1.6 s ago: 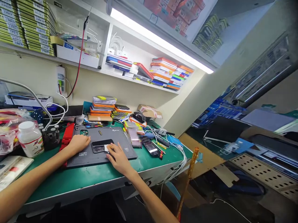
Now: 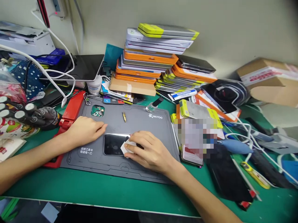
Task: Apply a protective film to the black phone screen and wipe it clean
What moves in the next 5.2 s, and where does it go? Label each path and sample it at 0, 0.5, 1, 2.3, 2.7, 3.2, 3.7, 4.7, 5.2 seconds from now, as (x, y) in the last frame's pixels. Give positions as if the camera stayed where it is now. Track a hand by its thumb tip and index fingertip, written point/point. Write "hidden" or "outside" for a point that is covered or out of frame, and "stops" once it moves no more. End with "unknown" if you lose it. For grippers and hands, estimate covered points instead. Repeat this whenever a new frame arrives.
black smartphone: (118, 144) (126, 143) (127, 139) (118, 143) (121, 144) (128, 143) (128, 144) (119, 149) (118, 147)
small white wipe: (126, 147) (143, 142) (147, 142) (125, 140) (132, 137) (141, 136) (137, 138) (124, 137) (126, 146)
left hand: (105, 125)/(97, 131) (114, 155)/(119, 133) (111, 149)/(117, 134) (111, 155)/(113, 135) (107, 148)/(117, 141) (105, 146)/(119, 144) (109, 147)/(112, 146) (110, 147)/(114, 144) (110, 148)/(113, 142)
right hand: (126, 152)/(126, 148) (140, 151)/(136, 131) (143, 149)/(135, 125) (119, 146)/(116, 123) (126, 143)/(123, 123) (136, 139)/(132, 126) (136, 140)/(130, 134) (126, 152)/(119, 145) (129, 159)/(124, 158)

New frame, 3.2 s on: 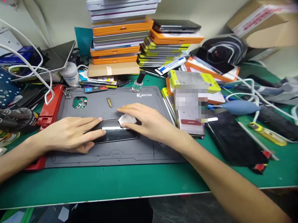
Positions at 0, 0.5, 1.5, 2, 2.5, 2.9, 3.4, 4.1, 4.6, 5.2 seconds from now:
black smartphone: (114, 131) (112, 132) (101, 139) (102, 137) (98, 139) (96, 141) (92, 141) (105, 131) (108, 129) (113, 130)
small white wipe: (127, 120) (123, 123) (108, 124) (110, 132) (107, 129) (107, 129) (102, 129) (104, 132) (102, 128) (128, 118)
left hand: (90, 139)/(103, 134) (91, 139)/(94, 136) (93, 139)/(97, 134) (93, 139)/(96, 133) (93, 140)/(98, 133) (94, 141)/(100, 134) (94, 141)/(101, 132) (83, 127)/(95, 124) (81, 121)/(92, 121) (96, 135)/(97, 120)
right hand: (121, 124)/(115, 113) (121, 126)/(116, 121) (110, 140)/(103, 135) (113, 146)/(110, 147) (110, 146)/(102, 142) (108, 146)/(101, 142) (100, 161)/(95, 139) (104, 160)/(97, 146) (100, 150)/(99, 142) (133, 121)/(131, 125)

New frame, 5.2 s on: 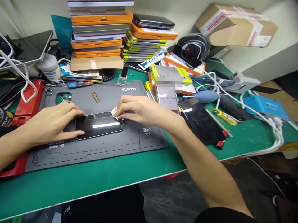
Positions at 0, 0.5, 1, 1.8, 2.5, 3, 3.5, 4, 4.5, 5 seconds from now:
small white wipe: (115, 113) (121, 123) (120, 123) (121, 108) (116, 107) stops
left hand: (82, 132)/(83, 117) (84, 138)/(86, 116) (84, 140)/(87, 116) (84, 140)/(85, 121) (87, 134)/(86, 125) (88, 131)/(87, 125) (86, 130)/(87, 123) (86, 129)/(88, 118) (84, 129)/(83, 117) (84, 128)/(82, 120)
right hand: (119, 115)/(117, 119) (119, 127)/(123, 125) (116, 125)/(122, 123) (120, 100)/(121, 100) (116, 114)/(114, 117) (114, 114)/(115, 117) (119, 115)/(114, 113) (121, 123)/(114, 113) (124, 127)/(114, 113) (126, 126)/(115, 114)

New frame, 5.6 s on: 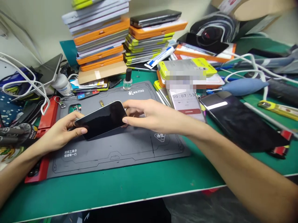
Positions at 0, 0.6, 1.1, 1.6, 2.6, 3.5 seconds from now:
black smartphone: (101, 120) (95, 119) (97, 124) (95, 131) (98, 139) (100, 139)
left hand: (89, 130)/(86, 125) (88, 134)/(87, 134) (86, 140)/(85, 141) (85, 148)/(81, 151) unknown
right hand: (123, 120)/(117, 116) (113, 116)/(105, 111) (119, 125)/(99, 114) (112, 117)/(100, 118) (111, 115)/(129, 132) (106, 129)/(121, 134)

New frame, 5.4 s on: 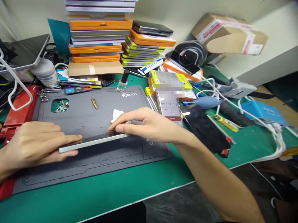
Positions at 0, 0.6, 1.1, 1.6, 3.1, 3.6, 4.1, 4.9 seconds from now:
black smartphone: (95, 141) (98, 152) (96, 150) (100, 144) (101, 139) stops
right hand: (114, 130)/(109, 135) (123, 155)/(119, 157) (127, 151)/(119, 151) (124, 155)/(110, 135) (123, 143)/(116, 140) (128, 143)/(115, 139) (127, 144)/(113, 139) (125, 145)/(114, 138)

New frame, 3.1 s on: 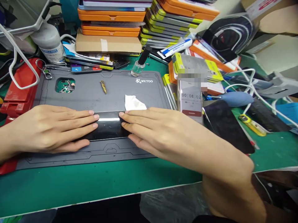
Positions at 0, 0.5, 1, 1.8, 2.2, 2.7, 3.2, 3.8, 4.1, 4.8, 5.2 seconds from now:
left hand: (83, 142)/(97, 133) (84, 142)/(100, 131) (83, 142)/(100, 134) (84, 144)/(98, 129) (84, 145)/(95, 127) (85, 144)/(94, 128) (86, 143)/(88, 129) (86, 141)/(92, 129) stops
right hand: (132, 132)/(123, 128) (138, 132)/(123, 127) (136, 134)/(121, 127) (134, 134)/(121, 126) (133, 132)/(119, 117) (133, 131)/(118, 118) (128, 138)/(118, 116) (129, 134)/(120, 116) (129, 134)/(122, 117) stops

